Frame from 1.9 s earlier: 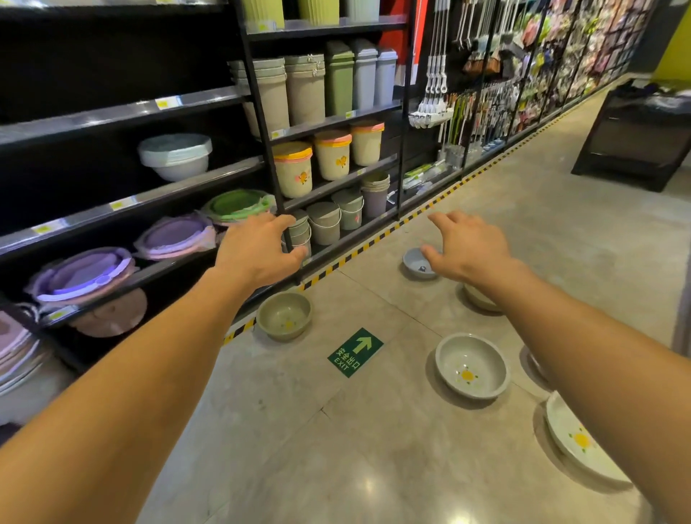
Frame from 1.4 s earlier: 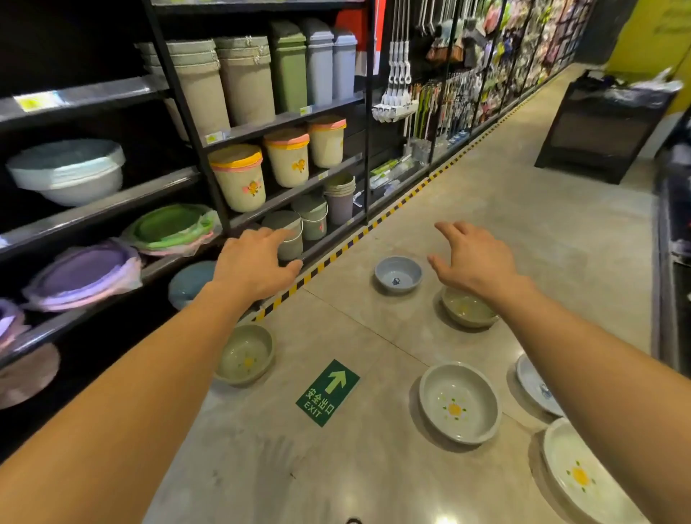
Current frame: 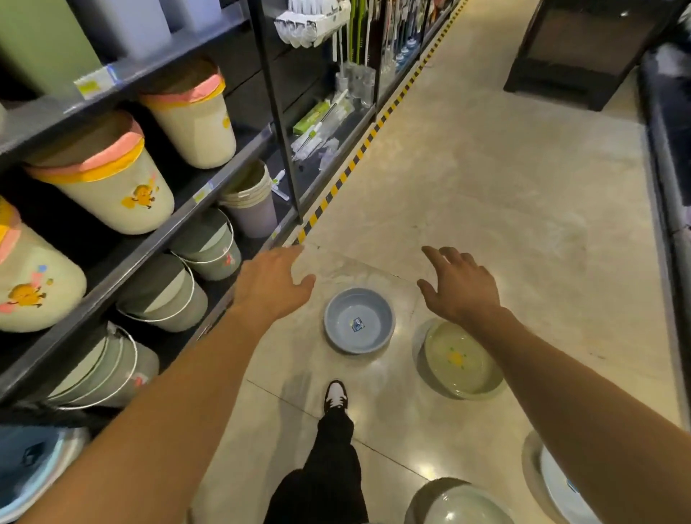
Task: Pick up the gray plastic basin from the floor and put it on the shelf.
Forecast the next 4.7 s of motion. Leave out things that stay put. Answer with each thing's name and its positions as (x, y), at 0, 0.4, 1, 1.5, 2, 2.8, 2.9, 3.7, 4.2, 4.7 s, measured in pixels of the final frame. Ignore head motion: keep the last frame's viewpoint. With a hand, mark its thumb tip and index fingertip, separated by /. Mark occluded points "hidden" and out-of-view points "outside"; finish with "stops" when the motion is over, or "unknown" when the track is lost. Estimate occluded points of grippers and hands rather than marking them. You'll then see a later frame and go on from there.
gray plastic basin: (358, 321) (358, 321) (358, 321) (356, 316) (303, 241) outside outside hidden hidden hidden
left hand: (314, 271)/(301, 244) (327, 243)/(317, 230) (336, 313)/(323, 300) (330, 325)/(319, 313) (277, 252)/(260, 244) outside unknown
right hand: (421, 280)/(428, 246) (387, 257)/(394, 241) (385, 307)/(394, 295) (388, 308)/(387, 295) (344, 223)/(339, 205) outside outside unknown

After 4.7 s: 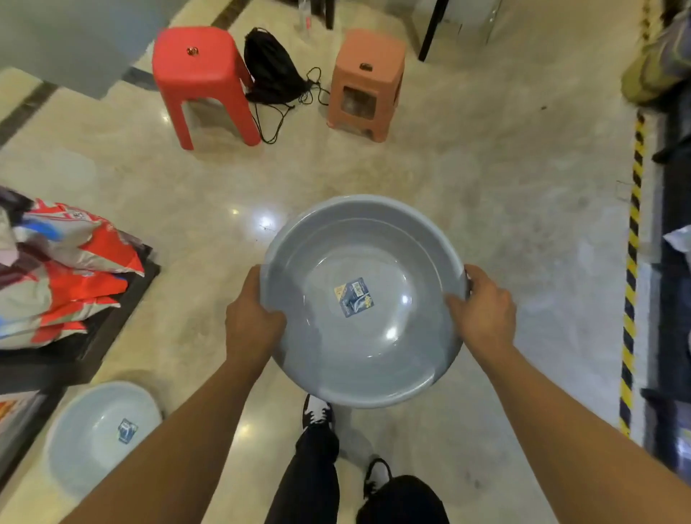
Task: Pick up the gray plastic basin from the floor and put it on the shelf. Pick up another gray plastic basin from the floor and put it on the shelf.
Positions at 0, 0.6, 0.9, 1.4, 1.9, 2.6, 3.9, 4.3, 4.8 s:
gray plastic basin: (363, 300) (353, 317) (349, 325) (344, 326) (336, 320) (336, 320) (336, 320) (336, 320) hidden
gray plastic basin: (104, 438) (104, 438) (104, 438) (104, 438) (104, 438) (104, 438) (102, 431) (125, 366) (310, 307)
left hand: (284, 308)/(279, 269) (310, 322)/(307, 302) (311, 332)/(305, 311) (308, 322)/(290, 307) (159, 347)/(127, 341) outside (86, 488)/(48, 493) (88, 412)/(53, 399) (270, 330)/(259, 301)
right hand: (455, 296)/(459, 275) (394, 314)/(398, 302) (390, 321)/(394, 311) (371, 311)/(382, 295) (217, 290)/(210, 261) outside (136, 387)/(119, 374) (181, 336)/(172, 312) (368, 313)/(375, 285)

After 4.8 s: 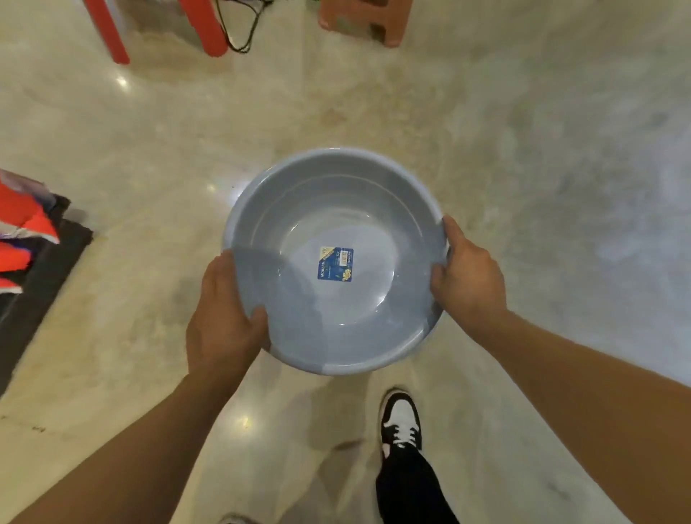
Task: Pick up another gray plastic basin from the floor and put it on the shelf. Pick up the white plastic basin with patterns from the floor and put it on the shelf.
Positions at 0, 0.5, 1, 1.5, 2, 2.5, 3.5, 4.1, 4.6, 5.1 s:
gray plastic basin: (336, 260) (391, 291) (375, 295) (376, 317) stops
left hand: (265, 307)/(238, 255) (338, 320)/(325, 277) (332, 323)/(314, 283) (289, 204)/(247, 162) unknown
right hand: (442, 264)/(449, 214) (457, 303)/(465, 273) (427, 316)/(441, 282) (422, 197)/(425, 137) unknown

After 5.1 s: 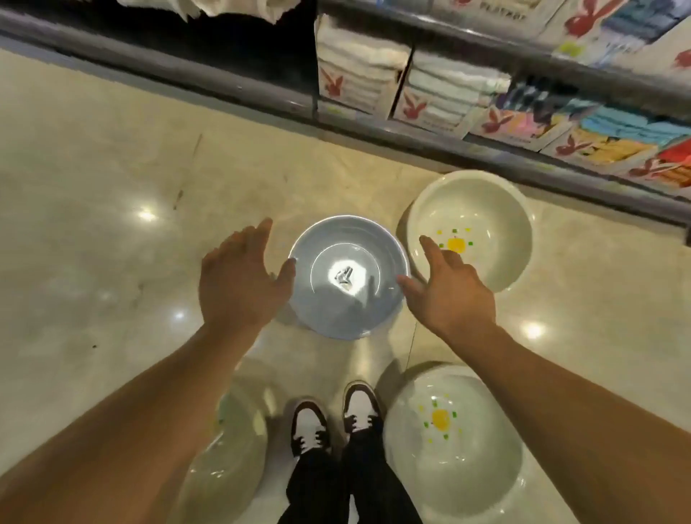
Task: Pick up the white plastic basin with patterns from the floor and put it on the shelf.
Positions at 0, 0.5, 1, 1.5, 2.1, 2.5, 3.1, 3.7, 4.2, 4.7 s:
gray plastic basin: (348, 277) (348, 271) (353, 264) hidden hidden hidden hidden hidden outside outside
left hand: (290, 259)/(264, 221) (304, 286)/(288, 255) (294, 287)/(275, 259) unknown
right hand: (399, 272)/(424, 233) (389, 306)/(411, 279) (420, 295)/(436, 262) unknown

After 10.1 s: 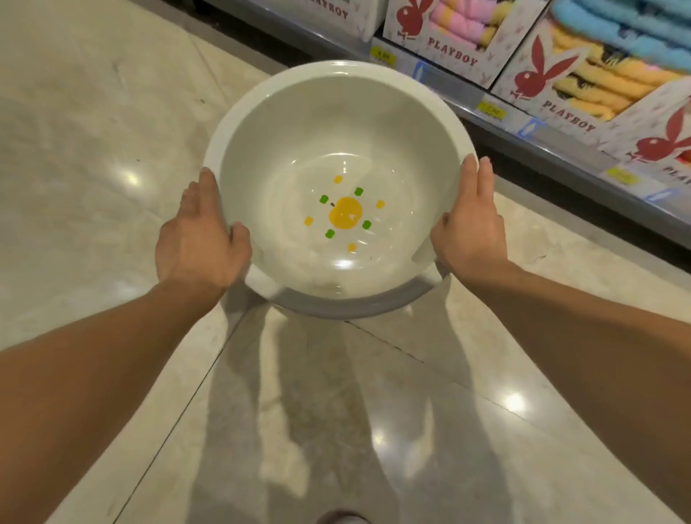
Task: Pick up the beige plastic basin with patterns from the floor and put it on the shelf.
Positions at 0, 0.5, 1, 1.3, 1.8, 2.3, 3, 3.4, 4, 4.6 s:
white patterned plastic basin: (341, 192) (332, 216) (332, 216) (332, 216) (332, 216) (332, 216) (332, 216) (332, 216) (332, 216) hidden
beige patterned plastic basin: outside outside outside outside outside outside outside outside outside (318, 136)
left hand: (234, 223)/(203, 177) (230, 193)/(189, 145) unknown
right hand: (447, 223)/(473, 157) (411, 210)/(448, 152) unknown

